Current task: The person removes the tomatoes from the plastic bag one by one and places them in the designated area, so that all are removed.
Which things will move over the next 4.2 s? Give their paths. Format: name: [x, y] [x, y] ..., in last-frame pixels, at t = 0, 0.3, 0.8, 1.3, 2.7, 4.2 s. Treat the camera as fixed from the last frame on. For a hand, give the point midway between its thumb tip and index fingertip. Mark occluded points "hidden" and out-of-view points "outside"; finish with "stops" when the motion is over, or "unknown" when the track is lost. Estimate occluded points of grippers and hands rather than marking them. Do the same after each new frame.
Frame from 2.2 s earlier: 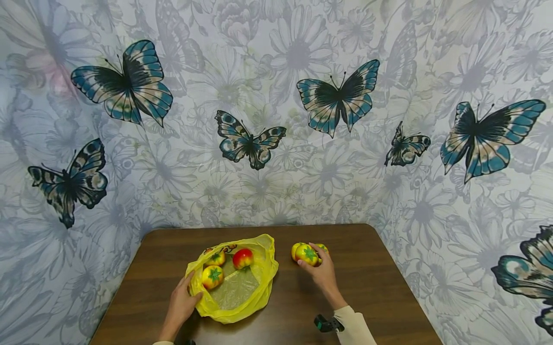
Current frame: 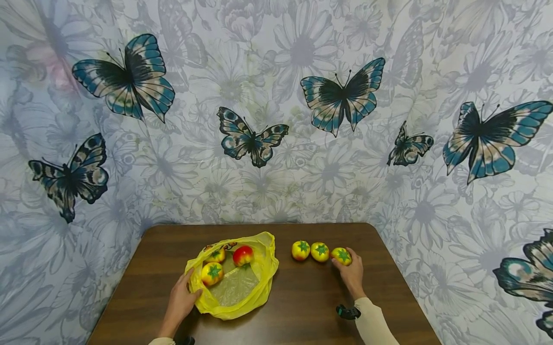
right hand: [341, 255] [341, 258] [340, 257] [341, 257] [311, 234] [259, 260]

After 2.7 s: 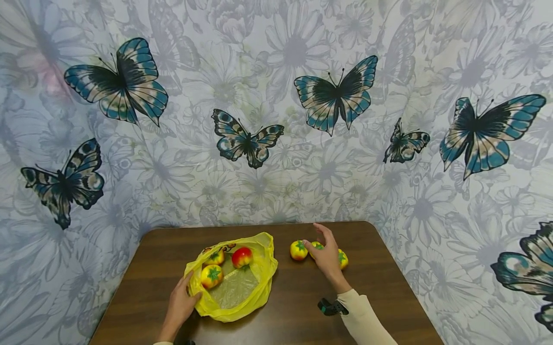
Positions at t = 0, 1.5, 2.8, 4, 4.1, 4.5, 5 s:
right hand: [308, 234] [256, 261] [227, 278] [209, 280] stops

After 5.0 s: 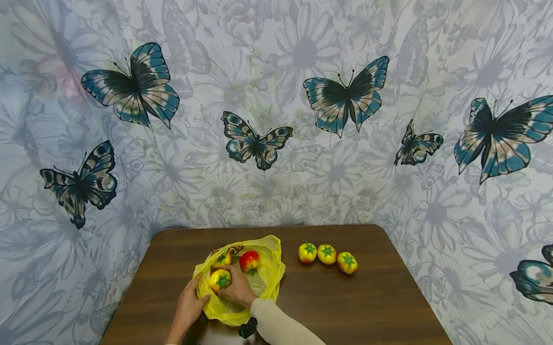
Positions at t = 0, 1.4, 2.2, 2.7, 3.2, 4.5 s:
yellow-red tomato: [220, 281] [226, 279] [235, 271] [243, 269] [257, 272] [292, 271]
right hand: [218, 283] [222, 281] [232, 271] [239, 268] [255, 271] [291, 271]

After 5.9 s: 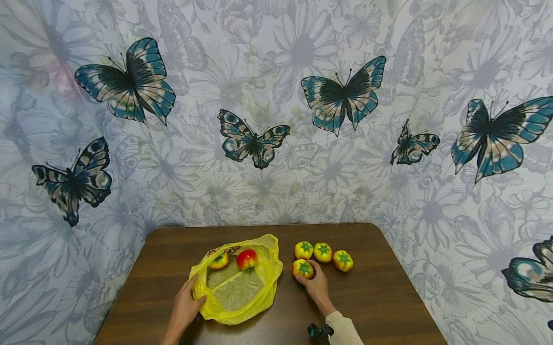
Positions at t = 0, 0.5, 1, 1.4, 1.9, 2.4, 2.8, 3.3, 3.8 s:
right hand: [302, 270] [303, 269] [304, 264] [296, 256] [276, 262] [265, 266] [257, 264] [251, 259] [249, 259]

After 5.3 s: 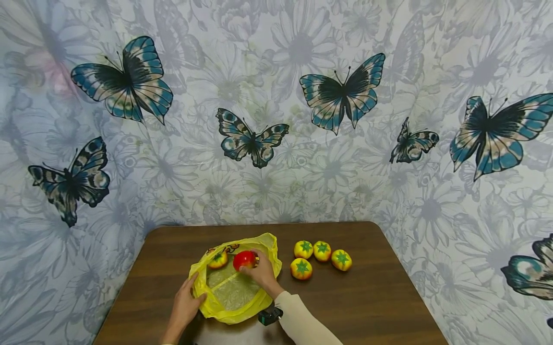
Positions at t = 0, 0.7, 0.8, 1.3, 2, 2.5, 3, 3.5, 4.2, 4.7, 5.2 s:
yellow-red tomato: [245, 262] [248, 260] [248, 261] [258, 261] [270, 264] [279, 264] [288, 267] [295, 268] [309, 271] [314, 270] [318, 270]
right hand: [244, 261] [248, 260] [249, 260] [258, 259] [270, 262] [279, 263] [287, 264] [296, 267] [308, 271] [313, 269] [317, 268]

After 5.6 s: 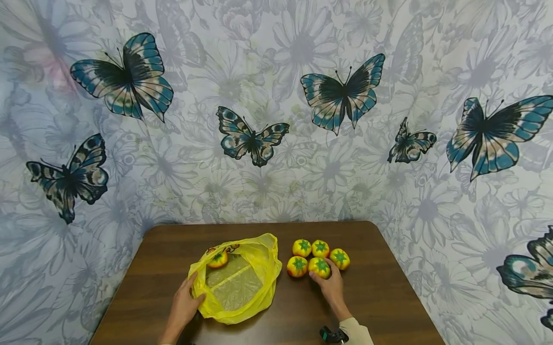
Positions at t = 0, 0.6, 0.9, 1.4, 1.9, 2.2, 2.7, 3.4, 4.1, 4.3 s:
right hand: [318, 268] [321, 268] [321, 269] [321, 271] [324, 263] [316, 258] [294, 257] [255, 262] [232, 264] [226, 264]

